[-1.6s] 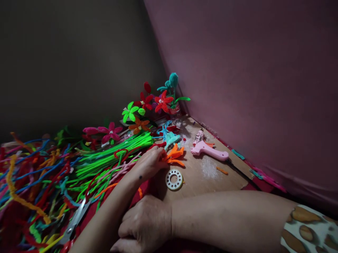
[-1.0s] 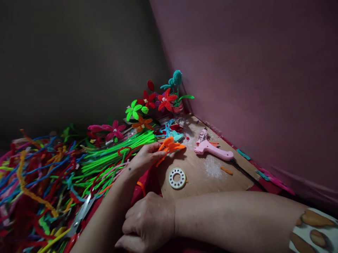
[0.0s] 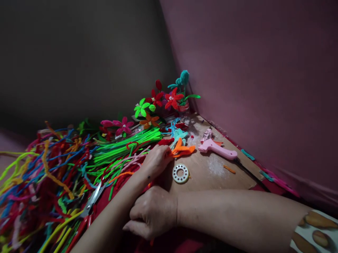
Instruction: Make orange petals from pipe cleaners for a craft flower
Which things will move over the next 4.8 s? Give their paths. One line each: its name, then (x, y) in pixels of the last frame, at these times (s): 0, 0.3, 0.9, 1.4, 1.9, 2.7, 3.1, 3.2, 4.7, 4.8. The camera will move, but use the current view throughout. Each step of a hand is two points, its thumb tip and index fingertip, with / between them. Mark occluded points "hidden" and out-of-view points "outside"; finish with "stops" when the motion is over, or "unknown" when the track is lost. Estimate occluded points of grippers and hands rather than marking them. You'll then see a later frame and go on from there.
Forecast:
long orange pipe cleaner: (149, 186) (147, 192) (142, 202) (112, 197) (112, 193) (98, 190) (96, 189) (88, 188) (93, 215) (96, 212)
bunch of orange pipe cleaner petals: (182, 150) (175, 156) stops
left hand: (173, 157)/(171, 157) (163, 158)/(162, 152) (140, 177)/(144, 175) (129, 173)/(131, 173) (137, 179)/(140, 181) (115, 180)/(117, 186) (109, 179)/(111, 183) (98, 173)/(100, 176) (134, 185)/(136, 171) (142, 191)/(142, 175)
right hand: (124, 234)/(138, 225) (125, 235)/(139, 226) (144, 168)/(141, 175) (132, 184)/(126, 162) (165, 126)/(156, 140) (187, 109)/(178, 120) (186, 109)/(177, 120) (182, 114)/(172, 121) (139, 162)/(140, 161) (139, 162)/(140, 161)

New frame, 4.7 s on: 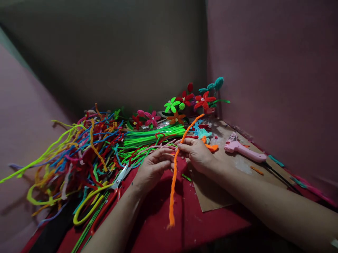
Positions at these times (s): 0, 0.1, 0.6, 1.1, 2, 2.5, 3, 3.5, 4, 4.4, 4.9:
long orange pipe cleaner: (176, 157) (177, 157) (170, 160) (171, 162) (174, 164) (171, 162) (176, 161) (171, 158) (166, 158) (161, 153) (159, 154)
left hand: (172, 162)/(173, 152) (178, 168)/(179, 156) (171, 156)/(170, 155) (172, 157)/(172, 159) (170, 155)/(170, 157) (170, 155)/(171, 157) (173, 159)/(172, 159) (173, 157)/(175, 153) (168, 155)/(168, 159) (166, 154)/(166, 157) (165, 154)/(163, 158)
right hand: (177, 144)/(175, 145) (177, 144)/(175, 145) (171, 158)/(173, 167) (170, 163)/(176, 172) (171, 157)/(174, 161) (173, 151)/(171, 154) (174, 147)/(170, 151) (170, 157)/(176, 163) (169, 161)/(169, 168) (168, 161)/(175, 165) (169, 165)/(172, 167)

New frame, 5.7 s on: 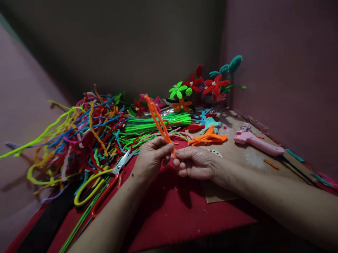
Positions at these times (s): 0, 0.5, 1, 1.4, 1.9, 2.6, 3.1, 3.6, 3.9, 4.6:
long orange pipe cleaner: (167, 138) (166, 140) (166, 142) (165, 140) (178, 137) (180, 139) (174, 143) (172, 149) stops
left hand: (174, 145)/(170, 148) (174, 144)/(169, 147) (174, 146)/(169, 145) (173, 143)/(168, 148) (182, 151)/(182, 155) (184, 155)/(179, 161) (175, 147)/(174, 147) (173, 153)/(179, 154) (174, 154)/(175, 157) (172, 156)/(173, 157)
right hand: (173, 156)/(172, 156) (171, 154)/(173, 159) (171, 154)/(175, 159) (171, 155)/(175, 161) (177, 143)/(176, 144) (176, 143)/(183, 148) (173, 152)/(184, 157) (174, 155)/(181, 161) (175, 158)/(181, 162) (176, 160)/(179, 164)

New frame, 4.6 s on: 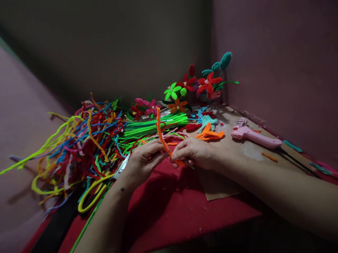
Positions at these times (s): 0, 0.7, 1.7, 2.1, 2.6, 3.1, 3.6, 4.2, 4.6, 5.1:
long orange pipe cleaner: (167, 149) (165, 151) (165, 151) (168, 159) (169, 149) (171, 145) (167, 145) (168, 154) (169, 155) (170, 159)
left hand: (168, 156)/(170, 157) (166, 155)/(169, 157) (166, 156)/(169, 158) (170, 159)/(162, 164) (162, 150)/(164, 145) (172, 150)/(169, 156) (164, 147)/(165, 147) (168, 152)/(166, 158) (170, 151)/(168, 156) (170, 148)/(166, 154)
right hand: (173, 160)/(176, 164) (172, 158)/(172, 162) (170, 157)/(173, 161) (174, 161)/(177, 169) (172, 148)/(171, 155) (174, 154)/(172, 161) (170, 152)/(168, 153) (170, 153)/(179, 163) (172, 158)/(184, 160) (169, 156)/(173, 163)

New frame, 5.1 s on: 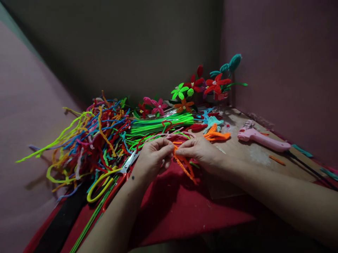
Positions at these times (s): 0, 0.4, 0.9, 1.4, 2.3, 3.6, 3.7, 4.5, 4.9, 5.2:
long orange pipe cleaner: (177, 156) (182, 162) (181, 157) (178, 161) (186, 146) (181, 145) stops
left hand: (178, 145)/(173, 150) (179, 146)/(175, 151) (177, 143)/(174, 150) (177, 146)/(175, 153) (181, 157)/(190, 154) (175, 153)/(175, 155) (176, 155)/(175, 157) (178, 155)/(177, 160) (178, 154)/(175, 160) (175, 152)/(174, 154)
right hand: (176, 153)/(180, 160) (176, 158)/(178, 164) (175, 156)/(178, 164) (177, 149)/(174, 162) (183, 142)/(186, 140) (182, 151)/(183, 149) (183, 153)/(182, 150) (181, 155)/(180, 156) (183, 155)/(181, 153) (183, 154)/(180, 149)

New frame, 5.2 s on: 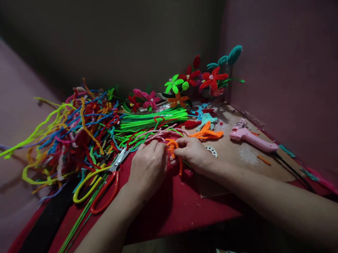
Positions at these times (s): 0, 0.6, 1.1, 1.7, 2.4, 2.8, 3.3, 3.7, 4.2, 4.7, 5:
long orange pipe cleaner: (173, 148) (172, 147) (172, 149) (173, 148) (174, 148) (174, 145) (174, 147) (174, 148) (176, 146) (178, 143) (177, 143)
left hand: (166, 153)/(165, 154) (171, 154)/(172, 158) (170, 156)/(168, 160) (165, 154)/(167, 158) (172, 161)/(174, 163) (168, 156)/(163, 146) (177, 155)/(171, 160) (174, 159)/(174, 160) (176, 157)/(178, 141) (176, 162)/(176, 162) (179, 153)/(173, 144)
right hand: (174, 156)/(172, 150) (173, 155)/(171, 149) (174, 160)/(172, 151) (172, 151)/(173, 148) (173, 151)/(175, 152) (173, 144)/(177, 144) (173, 147)/(174, 147) (173, 150)/(174, 151) (175, 147)/(173, 144) (178, 141)/(179, 138) (176, 143)/(175, 141)

